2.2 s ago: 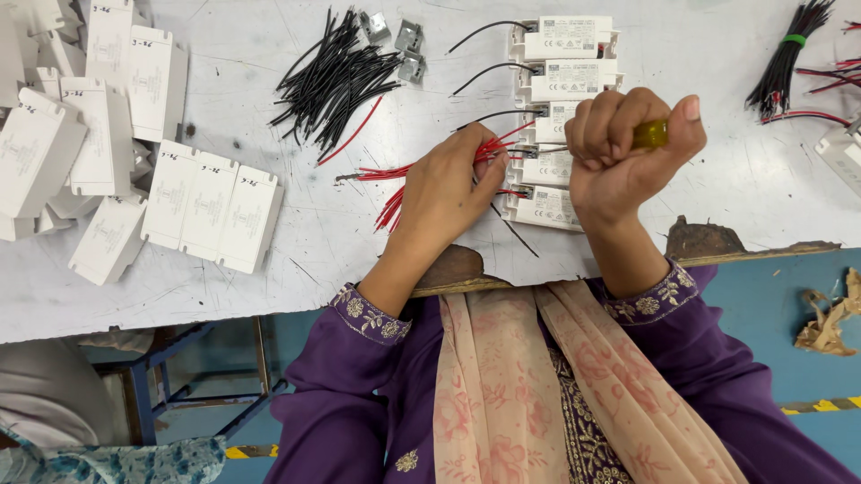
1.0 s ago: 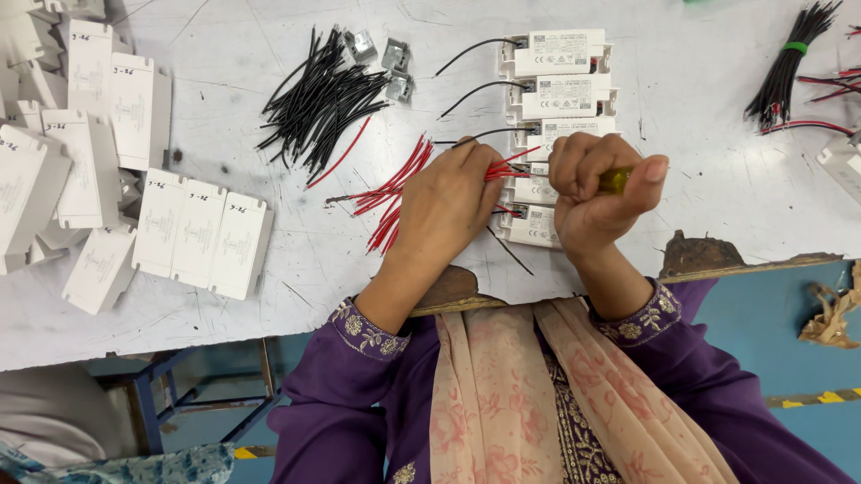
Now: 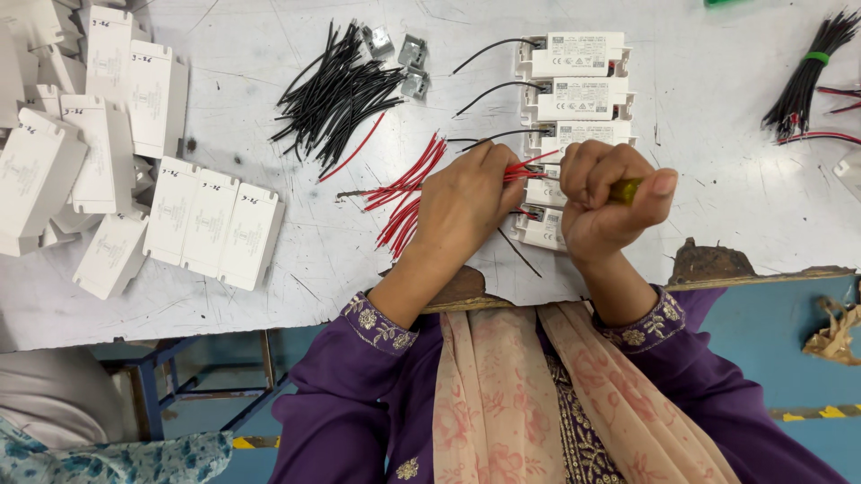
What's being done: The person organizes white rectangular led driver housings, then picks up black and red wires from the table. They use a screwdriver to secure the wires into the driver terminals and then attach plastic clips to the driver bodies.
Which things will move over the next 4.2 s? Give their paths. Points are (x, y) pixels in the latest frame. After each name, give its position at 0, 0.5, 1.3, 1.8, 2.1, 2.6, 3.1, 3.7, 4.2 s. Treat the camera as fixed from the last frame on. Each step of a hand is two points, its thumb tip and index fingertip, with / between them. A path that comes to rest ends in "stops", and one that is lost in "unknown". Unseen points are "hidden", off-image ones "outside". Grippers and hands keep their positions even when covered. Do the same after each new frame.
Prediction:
yellow-handled screwdriver: (622, 191) (707, 141) (683, 94) (661, 94) (641, 98) (625, 119) (644, 127) (726, 12) (670, 23)
small bunch of red wires: (517, 171) (456, 158) (501, 124) (504, 127) (505, 128) (502, 130) (499, 127) (533, 40) (516, 57)
left hand: (522, 182)/(503, 170) (460, 161)/(462, 157) (517, 130)/(503, 124) (515, 129)/(500, 126) (514, 131)/(500, 125) (513, 131)/(501, 124) (512, 127)/(503, 120) (521, 63)/(526, 40) (515, 80)/(518, 70)
right hand: (677, 179)/(602, 201) (789, 122)/(689, 168) (761, 53)/(662, 120) (720, 52)/(638, 123) (697, 59)/(622, 125) (679, 88)/(608, 139) (711, 103)/(625, 146) (800, 11)/(698, 46) outside/(656, 53)

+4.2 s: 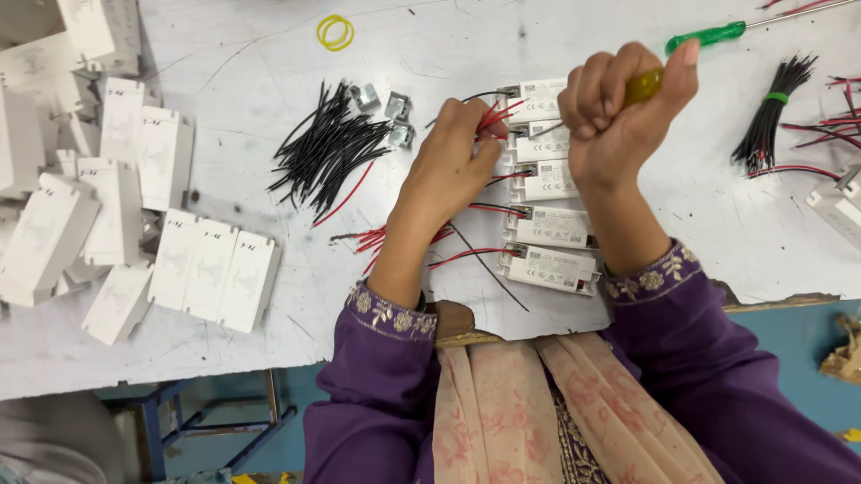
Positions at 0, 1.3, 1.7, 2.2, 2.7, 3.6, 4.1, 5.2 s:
yellow-handled screwdriver: (632, 91) (597, 138) (658, 79) (614, 41) (598, 57) (590, 69) (572, 71) (657, 138)
small bunch of red wires: (491, 118) (490, 138) (439, 119) (485, 89) (479, 102) (480, 101) (483, 103) (371, 124)
left hand: (492, 140)/(495, 130) (498, 140)/(488, 129) (461, 109)/(457, 101) (484, 93)/(487, 83) (487, 108)/(478, 97) (486, 107)/(477, 98) (489, 108)/(481, 99) (377, 132)/(371, 124)
right hand: (705, 49)/(623, 116) (646, 110)/(580, 156) (711, 47)/(631, 106) outside/(602, 68) (650, 14)/(584, 80) (636, 21)/(575, 89) (609, 27)/(563, 95) (642, 149)/(647, 138)

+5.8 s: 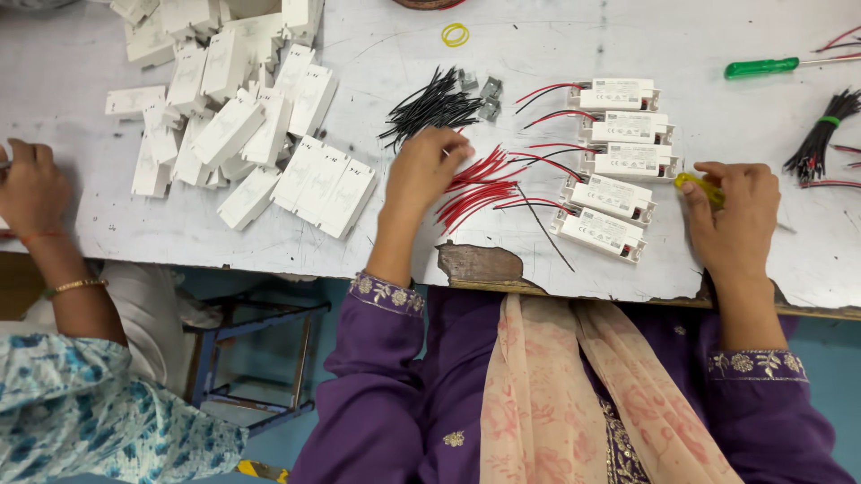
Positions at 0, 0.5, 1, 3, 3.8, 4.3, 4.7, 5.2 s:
yellow-handled screwdriver: (710, 192) (697, 185) (733, 187) stops
gray plastic clip: hidden hidden hidden (676, 238) (695, 223) (694, 226) (697, 226) (687, 226)
left hand: (470, 148)/(465, 146) (492, 98)/(495, 74) (504, 164)/(507, 142) outside outside outside outside outside
right hand: (689, 190)/(701, 182) (711, 186)/(715, 185) (659, 215)/(673, 199) (682, 237)/(684, 226) (703, 222)/(701, 213) (703, 226)/(703, 219) (705, 226)/(705, 217) (691, 225)/(693, 217)

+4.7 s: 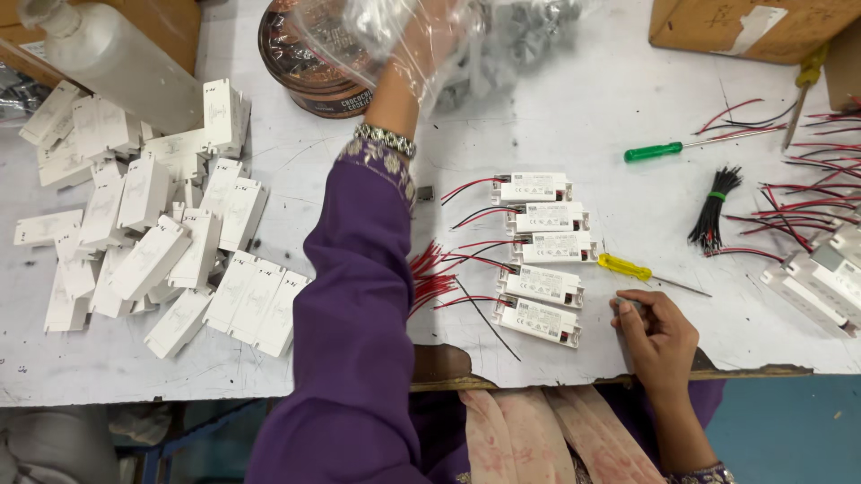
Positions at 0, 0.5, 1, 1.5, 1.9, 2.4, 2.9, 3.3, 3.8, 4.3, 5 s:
clear plastic bag of gray clips: (464, 43) (438, 55) (492, 39) (490, 42) (461, 58) (445, 74) (452, 81) (458, 86) (468, 90) (491, 90) (498, 66)
handful of gray plastic clips: hidden hidden hidden hidden (474, 72) (401, 129) (285, 162) (330, 164) (385, 166) stops
left hand: (469, 33)/(465, 12) (514, 33)/(508, 12) (547, 45)/(536, 22) (551, 45)/(541, 21) (465, 33)/(485, 18) (415, 125)/(416, 93) (277, 106)/(289, 110) (381, 141)/(360, 120) (412, 132)/(401, 131) (439, 103)/(449, 76) (519, 50)/(512, 45)

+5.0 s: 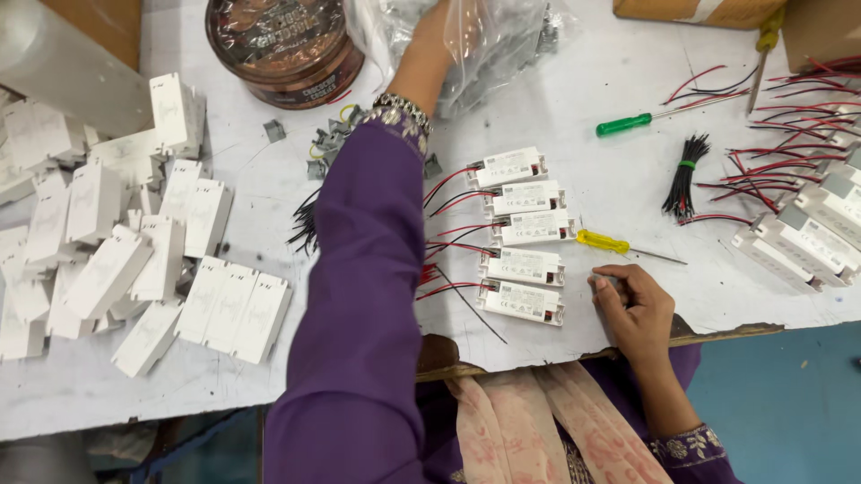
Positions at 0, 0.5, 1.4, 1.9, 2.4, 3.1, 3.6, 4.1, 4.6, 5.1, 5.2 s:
clear plastic bag of gray clips: (464, 47) outside (564, 26) (516, 29) (484, 50) (448, 79) stops
gray plastic clip: (596, 281) (601, 276) (595, 272) (601, 272) (599, 268) (598, 270) (614, 265) (608, 283) (605, 281) (603, 278) (583, 280)
handful of gray plastic clips: hidden hidden hidden hidden (369, 33) (364, 99) (352, 158) stops
left hand: (485, 30)/(477, 25) (525, 1)/(517, 2) (543, 5)/(532, 16) outside (381, 0)/(382, 1) (373, 105)/(370, 92) (386, 231)/(388, 205) (478, 307)/(479, 299) (475, 312)/(472, 310) (468, 312)/(467, 304) (469, 309)/(468, 301)
right hand: (600, 280)/(600, 272) (604, 279)/(603, 271) (600, 270)/(598, 263) (607, 270)/(604, 263) (606, 267)/(604, 261) (603, 266)/(602, 260) (609, 271)/(617, 256) (600, 291)/(610, 268) (602, 292)/(608, 270) (603, 289)/(605, 265) (586, 293)/(587, 266)

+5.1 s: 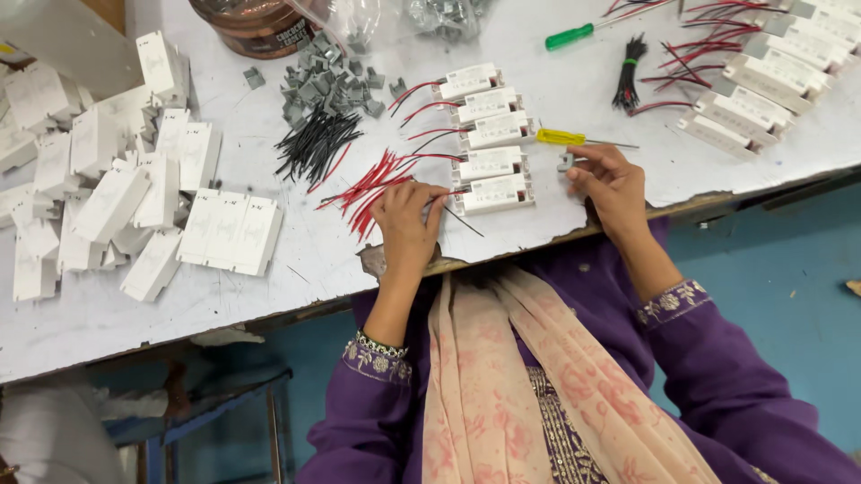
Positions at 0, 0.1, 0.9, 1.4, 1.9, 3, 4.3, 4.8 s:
gray plastic clip: (566, 161) (548, 164) (480, 188) (484, 174) (486, 192) (477, 194) (481, 206) (473, 211)
white LED driver: (494, 195) (494, 195) (494, 195) (490, 205) (495, 202) (500, 202) (505, 217) (502, 219)
left hand: (445, 196)/(444, 191) (446, 194)/(445, 188) (449, 197)/(445, 192) (454, 199)/(449, 194) (453, 204)/(449, 200) (454, 201)/(452, 197) (459, 211)/(453, 208) (458, 210)/(453, 208)
right hand: (567, 171)/(567, 150) (551, 174)/(551, 150) (477, 196)/(479, 173) (481, 185)/(487, 162) (480, 197)/(483, 179) (473, 202)/(470, 185) (475, 213)/(473, 197) (469, 224)/(467, 202)

